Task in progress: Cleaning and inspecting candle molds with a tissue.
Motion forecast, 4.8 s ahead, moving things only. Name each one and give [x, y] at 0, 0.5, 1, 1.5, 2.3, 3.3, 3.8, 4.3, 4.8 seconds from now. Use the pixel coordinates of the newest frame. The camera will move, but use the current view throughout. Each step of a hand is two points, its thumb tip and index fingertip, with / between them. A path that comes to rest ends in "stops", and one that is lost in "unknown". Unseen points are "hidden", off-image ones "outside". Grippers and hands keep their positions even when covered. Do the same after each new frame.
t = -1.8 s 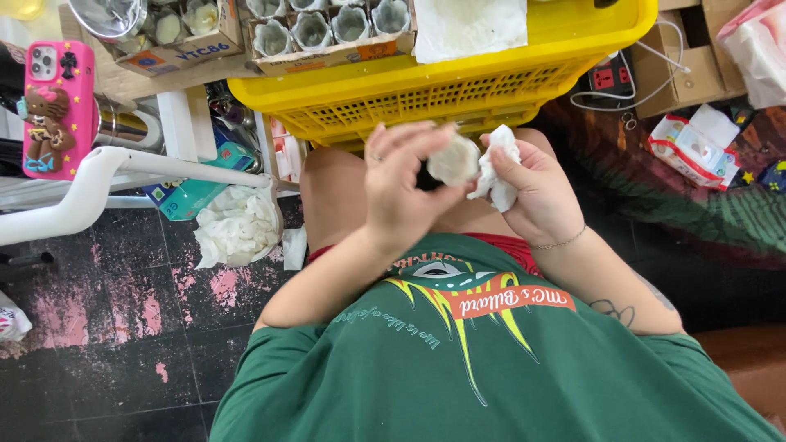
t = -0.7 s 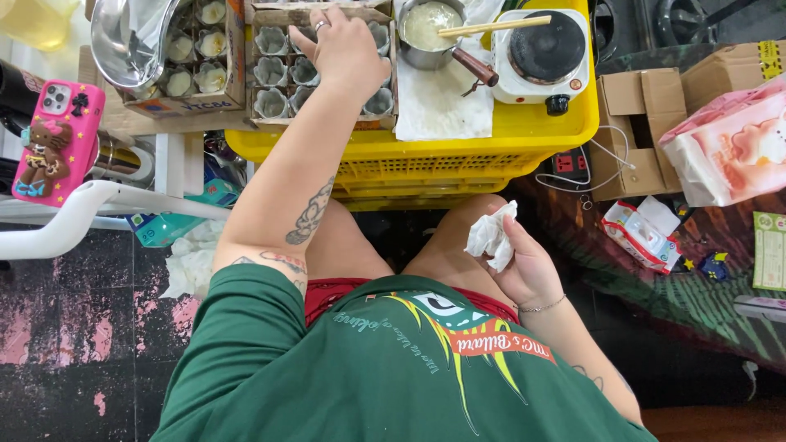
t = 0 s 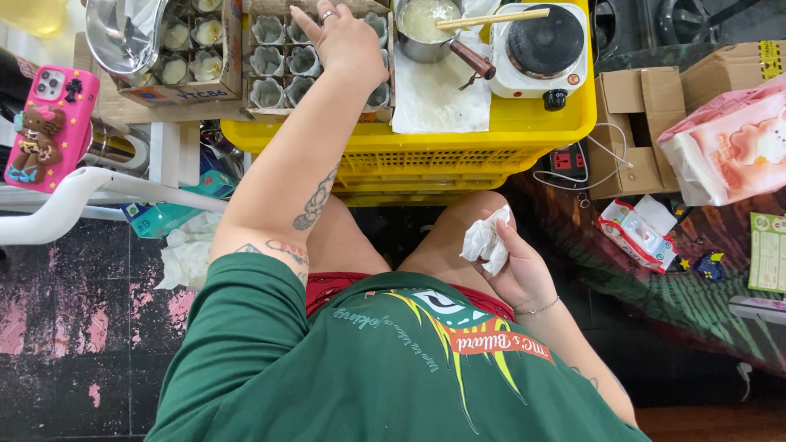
crumpled white tissue: [486, 241] [488, 243] [482, 261] [478, 272] [481, 321] [464, 150] [435, 159] [416, 164] [507, 180]
translucent flower-shaped candle mold: [383, 59] [396, 89] [413, 131] [406, 191] [418, 224] [409, 61] [397, 51] [397, 60] [408, 93]
left hand: [381, 76]/[352, 47] [386, 55]/[349, 27] [398, 134]/[410, 109] [398, 207]/[398, 163] [428, 251]/[401, 204] [423, 75]/[400, 51] [410, 62]/[388, 40] [408, 73]/[388, 52] [405, 100]/[401, 84]
right hand: [505, 224]/[488, 214] [507, 227]/[494, 214] [498, 242]/[478, 244] [493, 249]/[474, 247] [518, 283]/[498, 307] [486, 123]/[469, 136] [419, 149]/[432, 148] [441, 156]/[444, 158] [505, 143]/[485, 155]

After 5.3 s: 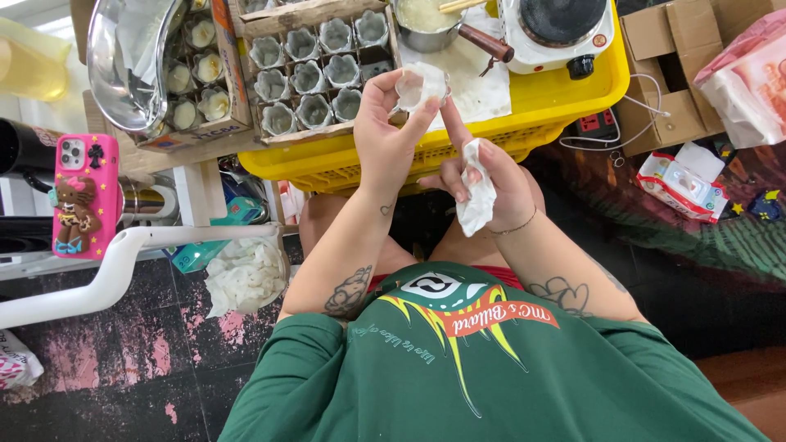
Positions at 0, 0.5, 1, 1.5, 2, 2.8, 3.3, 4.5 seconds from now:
crumpled white tissue: [475, 190] [480, 185] [484, 183] [454, 192] [462, 134] [481, 152] [495, 165] [467, 192]
translucent flower-shaped candle mold: [421, 87] [411, 90] [408, 100] [401, 105] [376, 103] [384, 98] [405, 96] [403, 113]
left hand: [433, 103]/[408, 77] [428, 103]/[399, 77] [428, 113]/[396, 85] [420, 120]/[388, 93] [398, 114]/[365, 93] [404, 107]/[371, 88] [419, 117]/[392, 79] [419, 134]/[393, 95]
right hand: [482, 146]/[441, 137] [494, 132]/[484, 171] [496, 123]/[488, 166] [456, 153]/[428, 113] [461, 88]/[451, 92] [440, 109]/[449, 113] [493, 122]/[477, 144] [453, 161]/[453, 181]

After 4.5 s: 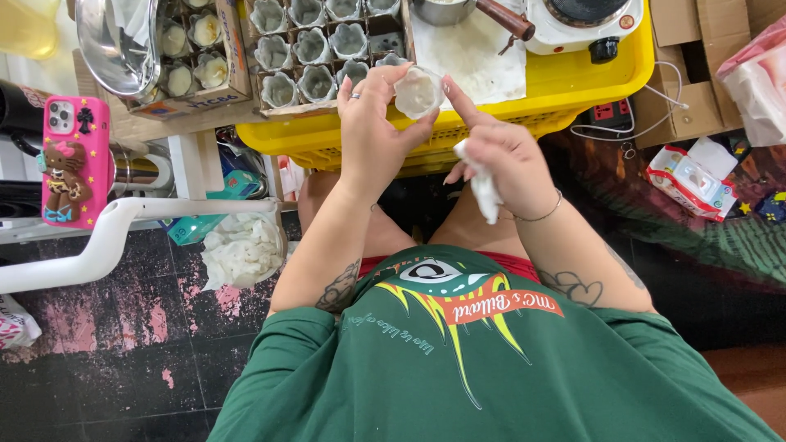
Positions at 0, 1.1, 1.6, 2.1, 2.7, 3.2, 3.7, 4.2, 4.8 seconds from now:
crumpled white tissue: [481, 182] hidden [517, 188] [501, 225] [536, 216] [526, 216] [501, 230] [477, 235] [464, 119]
translucent flower-shaped candle mold: [418, 92] [389, 92] [403, 104] [421, 104] [413, 99] [416, 110] [418, 109] [417, 108] [380, 99]
left hand: [433, 116]/[408, 72] [405, 109]/[378, 79] [397, 130]/[399, 86] [413, 129]/[407, 91] [416, 126]/[396, 81] [412, 141]/[401, 86] [420, 141]/[401, 93] [420, 139]/[399, 93] [388, 124]/[362, 80]
right hand: [469, 147]/[468, 169] [466, 84]/[473, 90] [531, 137]/[514, 173] [505, 176]/[499, 214] [543, 156]/[545, 203] [533, 160]/[528, 198] [500, 188]/[499, 220] [463, 208]/[482, 230] [446, 81]/[460, 91]

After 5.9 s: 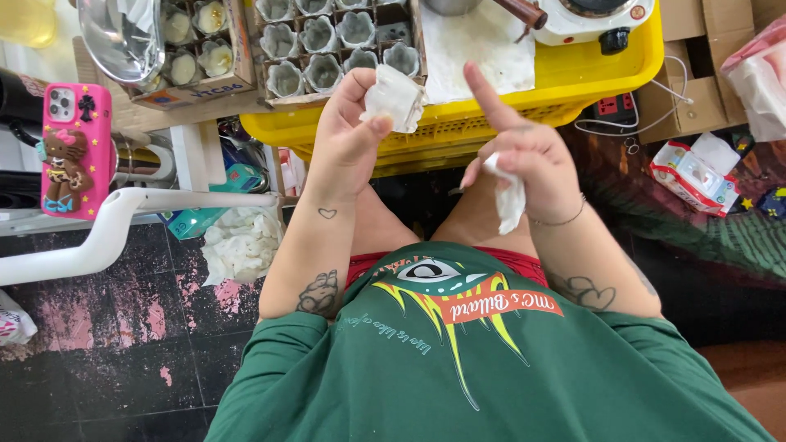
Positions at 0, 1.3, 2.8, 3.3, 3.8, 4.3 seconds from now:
crumpled white tissue: [507, 194] [465, 61] [488, 223] [469, 210] [508, 215] hidden
translucent flower-shaped candle mold: [395, 99] [389, 102] [435, 132] [432, 135] [430, 136] [408, 134]
left hand: [389, 120]/[382, 80] [398, 120]/[374, 84] [444, 149]/[422, 114] [436, 148]/[420, 113] [441, 154]/[418, 110] [424, 147]/[394, 117]
right hand: [505, 150]/[500, 176] [454, 53]/[468, 64] [485, 189]/[481, 212] [446, 200]/[472, 214] [486, 182]/[509, 199] [451, 45]/[466, 59]

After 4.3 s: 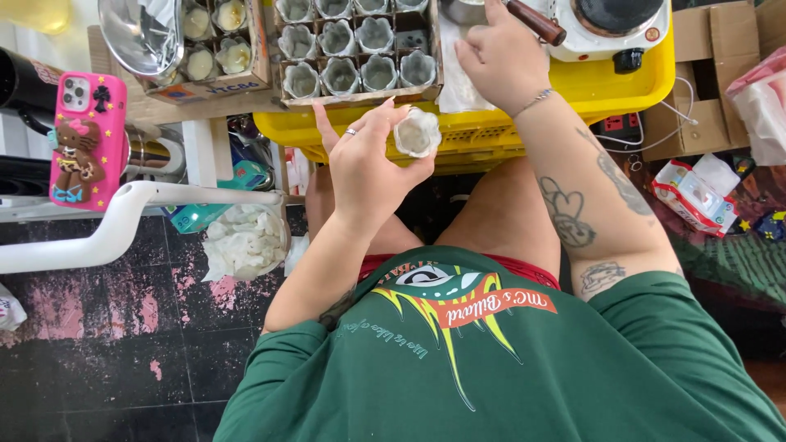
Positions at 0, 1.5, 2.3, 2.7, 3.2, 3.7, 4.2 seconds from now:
crumpled white tissue: hidden [521, 205] [477, 257] [480, 253] [472, 261] [464, 260] [505, 238]
translucent flower-shaped candle mold: [416, 133] [439, 148] [423, 130] [430, 134] [438, 133] [438, 135] [412, 123]
left hand: [431, 146]/[403, 114] [442, 174]/[437, 123] [440, 137]/[408, 116] [436, 137]/[420, 125] [440, 139]/[438, 140] [439, 146]/[443, 140] [420, 125]/[399, 118]
right hand: [459, 47]/[472, 61] [513, 158]/[515, 185] [473, 225]/[473, 243] [475, 212]/[478, 244] [460, 222]/[471, 249] [442, 226]/[460, 250] [493, 195]/[491, 223]

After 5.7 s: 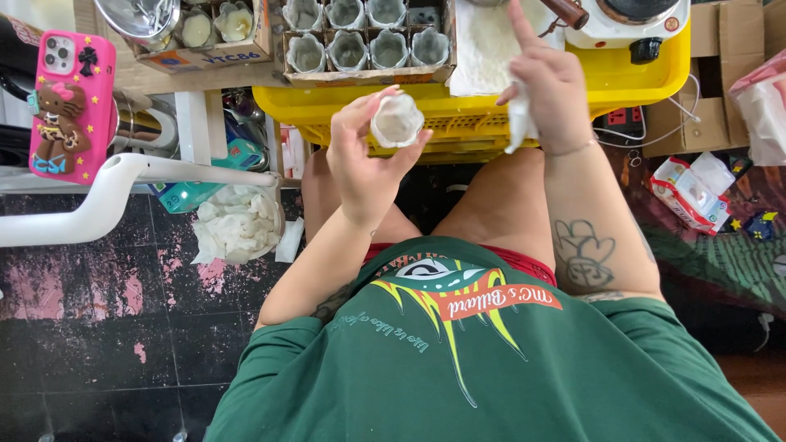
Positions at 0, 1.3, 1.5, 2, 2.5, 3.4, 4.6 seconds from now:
crumpled white tissue: [519, 117] [518, 102] [567, 121] [509, 58] [495, 82] [578, 103] hidden
translucent flower-shaped candle mold: [397, 120] [436, 135] [435, 131] [437, 136] [438, 135] [438, 138] [432, 136]
left hand: [425, 134]/[379, 104] [456, 164]/[419, 88] [451, 161]/[418, 86] [451, 163]/[419, 90] [451, 163]/[419, 89] [451, 166]/[419, 91] [444, 160]/[411, 90]
right hand: [509, 68]/[509, 86] [502, 65]/[504, 80] [574, 57]/[569, 100] [512, 14]/[507, 30] [479, 43]/[482, 58] [616, 34]/[595, 78] [495, 46]/[509, 60]

